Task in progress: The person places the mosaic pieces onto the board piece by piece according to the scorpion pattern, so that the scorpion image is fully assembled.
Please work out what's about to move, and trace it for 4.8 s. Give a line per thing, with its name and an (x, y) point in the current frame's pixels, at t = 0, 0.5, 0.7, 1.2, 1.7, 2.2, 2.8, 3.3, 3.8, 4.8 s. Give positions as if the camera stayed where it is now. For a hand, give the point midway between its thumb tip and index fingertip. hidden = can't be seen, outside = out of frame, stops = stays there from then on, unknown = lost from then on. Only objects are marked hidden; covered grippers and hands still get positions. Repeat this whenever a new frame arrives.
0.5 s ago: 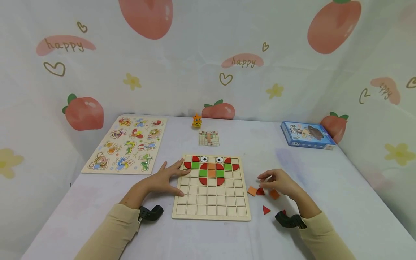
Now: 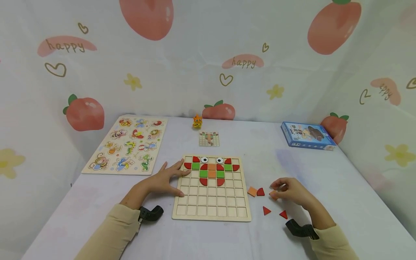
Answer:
orange square tile: (274, 195) (275, 195) (276, 193) (268, 187) (254, 185) (238, 182) (220, 180) (213, 181) stops
right hand: (269, 194) (273, 198) (272, 195) (266, 188) (252, 184) (235, 181) (215, 179) (210, 181) (211, 184) (232, 183)

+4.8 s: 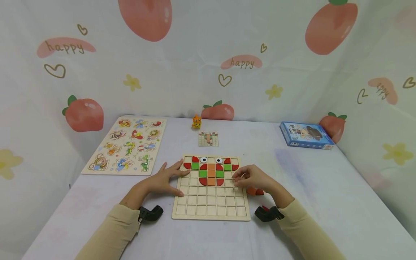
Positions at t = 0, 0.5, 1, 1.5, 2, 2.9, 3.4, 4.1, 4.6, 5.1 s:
orange square tile: (251, 191) (251, 191) (251, 190) (251, 190) (248, 185) (220, 187) (212, 190) stops
right hand: (232, 183) (248, 188) (250, 192) (250, 193) (247, 187) (218, 186) (210, 190) (212, 192) (226, 193) (242, 191)

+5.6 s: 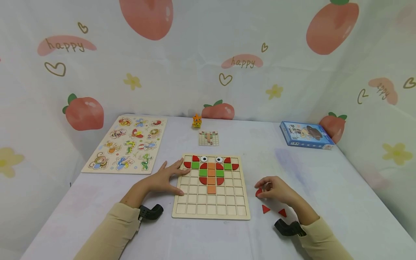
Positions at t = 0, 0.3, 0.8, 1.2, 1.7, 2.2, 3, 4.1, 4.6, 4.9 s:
red quarter-circle tile: (259, 192) (259, 193) (260, 193) (259, 193) (260, 194) (258, 190) (237, 185) (212, 197) stops
right hand: (254, 194) (256, 195) (256, 196) (257, 197) (258, 198) (255, 193) (232, 186) (210, 197) (210, 198) (216, 199)

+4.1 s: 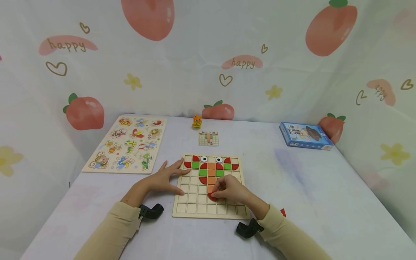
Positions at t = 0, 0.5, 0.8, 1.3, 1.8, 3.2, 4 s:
red triangle tile: (265, 209) (265, 209) (265, 209) (265, 209) (265, 209) (261, 204) (236, 196)
right hand: (210, 196) (211, 198) (216, 199) (240, 198) (257, 205) (258, 209) (233, 196)

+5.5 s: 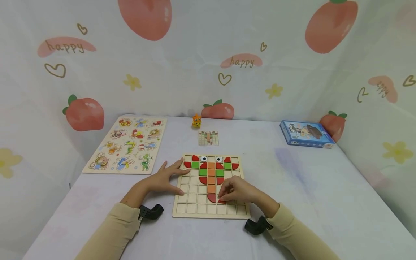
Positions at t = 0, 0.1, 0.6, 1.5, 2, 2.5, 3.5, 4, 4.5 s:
red triangle tile: (282, 213) (282, 213) (282, 213) (282, 213) (282, 211) (280, 206) (229, 202) (222, 205) hidden
right hand: (217, 201) (217, 202) (224, 201) (271, 202) (279, 213) (276, 211) (227, 204) (222, 208) unknown

